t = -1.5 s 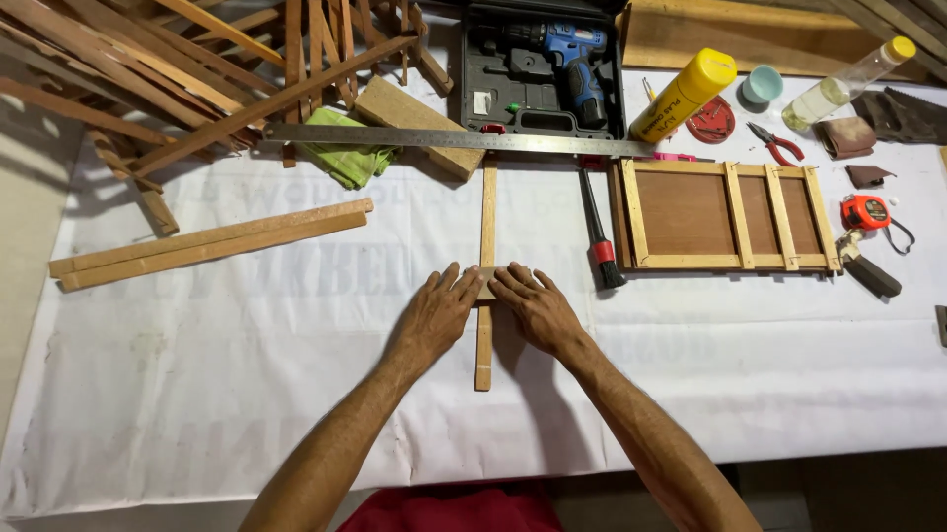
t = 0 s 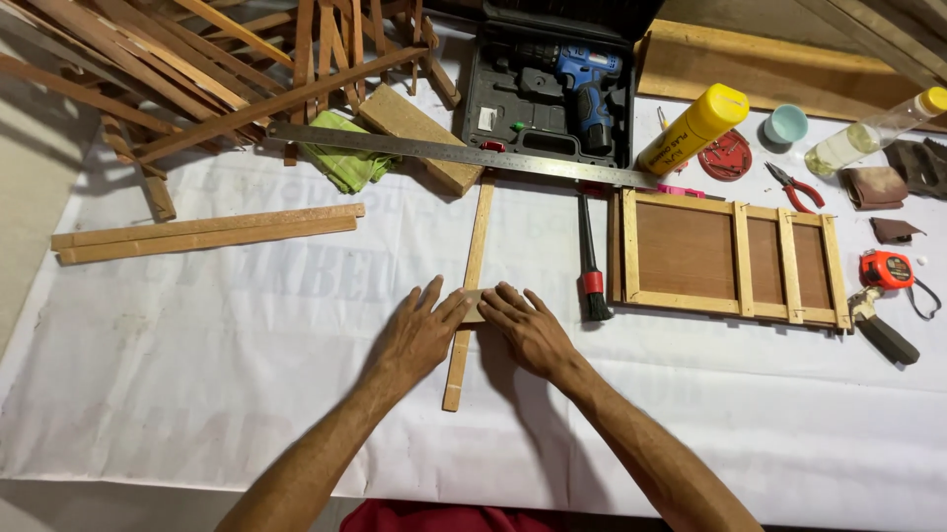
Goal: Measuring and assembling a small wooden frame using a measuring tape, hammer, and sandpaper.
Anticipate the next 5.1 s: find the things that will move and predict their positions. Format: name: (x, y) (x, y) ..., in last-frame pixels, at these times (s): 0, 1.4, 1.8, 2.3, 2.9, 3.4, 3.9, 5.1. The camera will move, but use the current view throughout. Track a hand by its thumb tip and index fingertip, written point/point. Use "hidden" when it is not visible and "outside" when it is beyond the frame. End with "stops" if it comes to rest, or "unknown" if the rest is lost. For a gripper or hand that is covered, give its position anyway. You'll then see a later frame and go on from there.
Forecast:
sandpaper block: (472, 307) (478, 319) (478, 241) (474, 266) (474, 248) (472, 259) (476, 306) (558, 279)
left hand: (441, 325)/(465, 298) (444, 335)/(464, 312) (446, 256)/(465, 232) (445, 282)/(463, 257) (444, 262)/(461, 238) (440, 275)/(458, 254) (437, 323)/(460, 300) (570, 244)/(576, 240)
right hand: (504, 323)/(483, 300) (507, 343)/(485, 310) (502, 257)/(483, 232) (505, 284)/(482, 263) (499, 263)/(478, 239) (502, 274)/(478, 256) (504, 327)/(482, 303) (591, 282)/(603, 259)

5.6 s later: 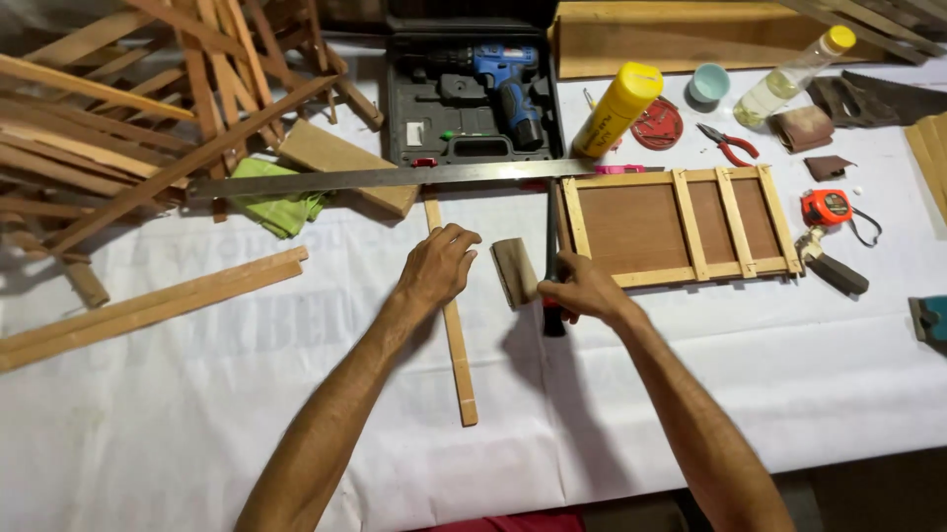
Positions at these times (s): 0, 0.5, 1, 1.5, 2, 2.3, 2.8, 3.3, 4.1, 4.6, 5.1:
black and red brush: (552, 266) (477, 295) (453, 240) (484, 239) (482, 261) (473, 229) (543, 249) (552, 285) (548, 268) stops
left hand: (474, 254)/(476, 241) (437, 348)/(428, 322) (423, 284)/(408, 267) (423, 291)/(408, 278) (432, 332)/(427, 303) (421, 283)/(416, 267) (474, 278)/(466, 248) (467, 309)/(429, 281) (461, 323)/(426, 306) (531, 330)/(513, 288) (740, 245)/(746, 206)
right hand: (542, 287)/(555, 281) (447, 320)/(442, 308) (426, 246)/(426, 246) (463, 240)/(456, 241) (462, 267)/(457, 264) (451, 228)/(448, 227) (531, 247)/(516, 230) (546, 275)/(528, 259) (522, 285)/(512, 266) (587, 311)/(585, 284) (771, 236)/(777, 211)

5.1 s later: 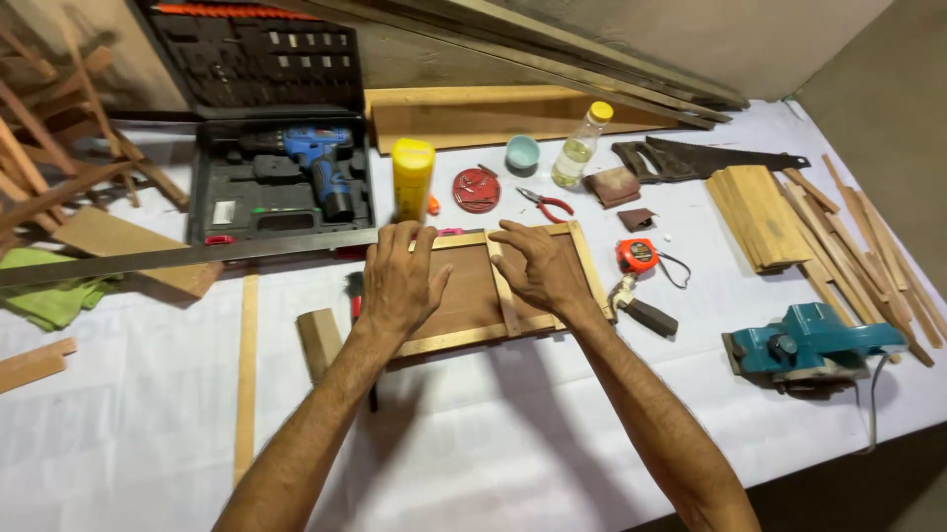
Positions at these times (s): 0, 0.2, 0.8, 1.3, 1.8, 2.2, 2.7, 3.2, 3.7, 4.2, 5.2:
orange tape measure: (638, 256) (638, 256) (603, 251) (612, 247) (588, 203) (456, 213) (322, 313) (336, 353) (338, 351) (339, 354) (306, 291)
left hand: (448, 270)/(434, 233) (548, 239)/(540, 206) (599, 241)/(604, 225) (610, 240)/(616, 214) (592, 203)/(595, 171) (418, 231)/(419, 207) (235, 335)/(245, 329) (179, 387)/(180, 390) (178, 393)/(178, 398) (180, 395)/(179, 399) (186, 287)/(184, 290)
right hand: (496, 259)/(494, 236) (582, 240)/(582, 217) (618, 250)/(631, 215) (619, 241)/(628, 212) (601, 217)/(596, 189) (438, 248)/(427, 221) (265, 345)/(268, 330) (264, 381)/(269, 372) (275, 380)/(285, 372) (274, 381)/(284, 375) (240, 296)/(259, 286)

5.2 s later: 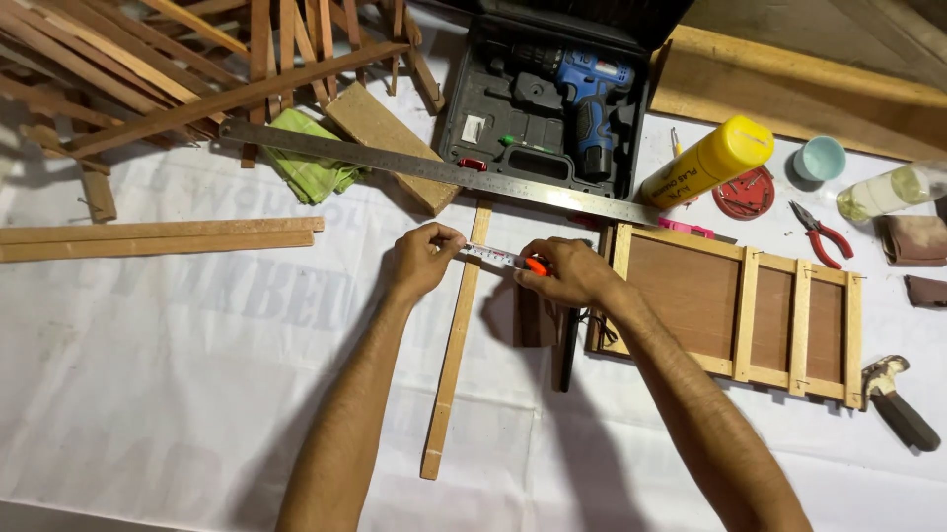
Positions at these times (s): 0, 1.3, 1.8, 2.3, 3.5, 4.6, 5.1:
orange tape measure: (536, 266) (538, 262) (520, 334) (748, 361) outside outside outside
light wooden frame with crossbars: (735, 313) (735, 313) (735, 313) (735, 313) (735, 313) (735, 313) (749, 289)
left hand: (465, 241)/(458, 240) (469, 229)/(464, 228) (523, 309)/(519, 290) (683, 357)/(671, 369) outside (914, 336)/(913, 303) (665, 257)/(646, 227)
right hand: (520, 277)/(528, 265) (518, 281)/(534, 233) (497, 342)/(519, 261) (784, 297)/(718, 265) outside outside (892, 344)/(917, 311)

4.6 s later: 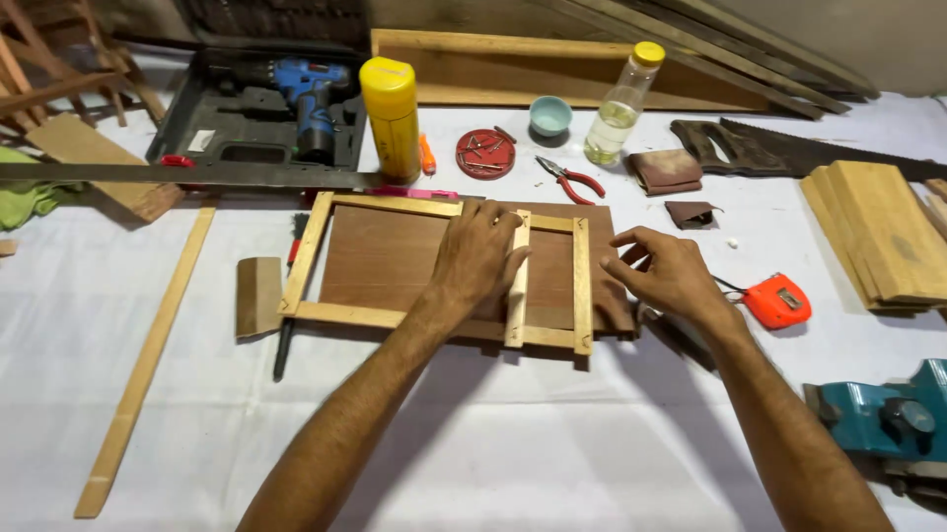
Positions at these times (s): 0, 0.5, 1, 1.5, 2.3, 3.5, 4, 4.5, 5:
thin wooden strip: (154, 349) (154, 349) (154, 349) (154, 349) (95, 357) (285, 247) (487, 257) (518, 282) (492, 264)
light wooden frame with crossbars: (438, 273) (449, 259) (457, 255) (462, 261) stops
left hand: (526, 255)/(515, 226) (335, 241)/(315, 219) (335, 243)/(320, 222) (340, 238)/(324, 216) (49, 313)/(28, 289) (144, 318)/(162, 323) (324, 308)/(319, 298) (369, 303)/(345, 297) (325, 292)/(297, 286)
right hand: (604, 265)/(614, 245) (567, 277)/(588, 243) (576, 264)/(593, 232) (504, 245)/(518, 214) (209, 315)/(200, 298) (218, 227)/(216, 238) (573, 248)/(554, 238) (682, 333)/(670, 310) (643, 307)/(626, 301)

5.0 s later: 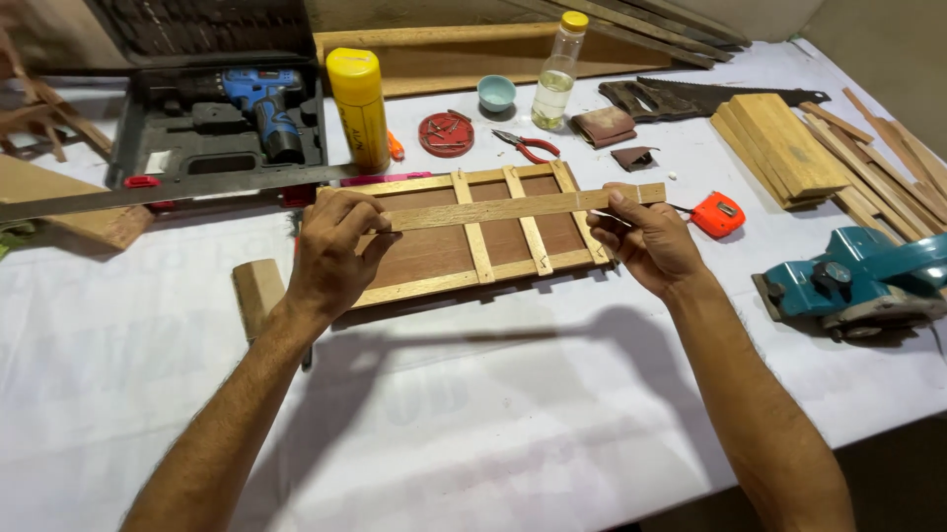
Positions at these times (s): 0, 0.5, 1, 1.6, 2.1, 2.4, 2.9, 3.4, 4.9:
thin wooden strip: (496, 210) (439, 167) (411, 128) (206, 129) outside outside outside outside outside
left hand: (396, 238)/(380, 233) (327, 200)/(318, 167) (283, 169)/(271, 137) outside outside outside outside outside outside
right hand: (619, 196)/(605, 199) (538, 146)/(528, 159) (520, 96)/(505, 99) (378, 92)/(367, 87) outside outside outside outside outside

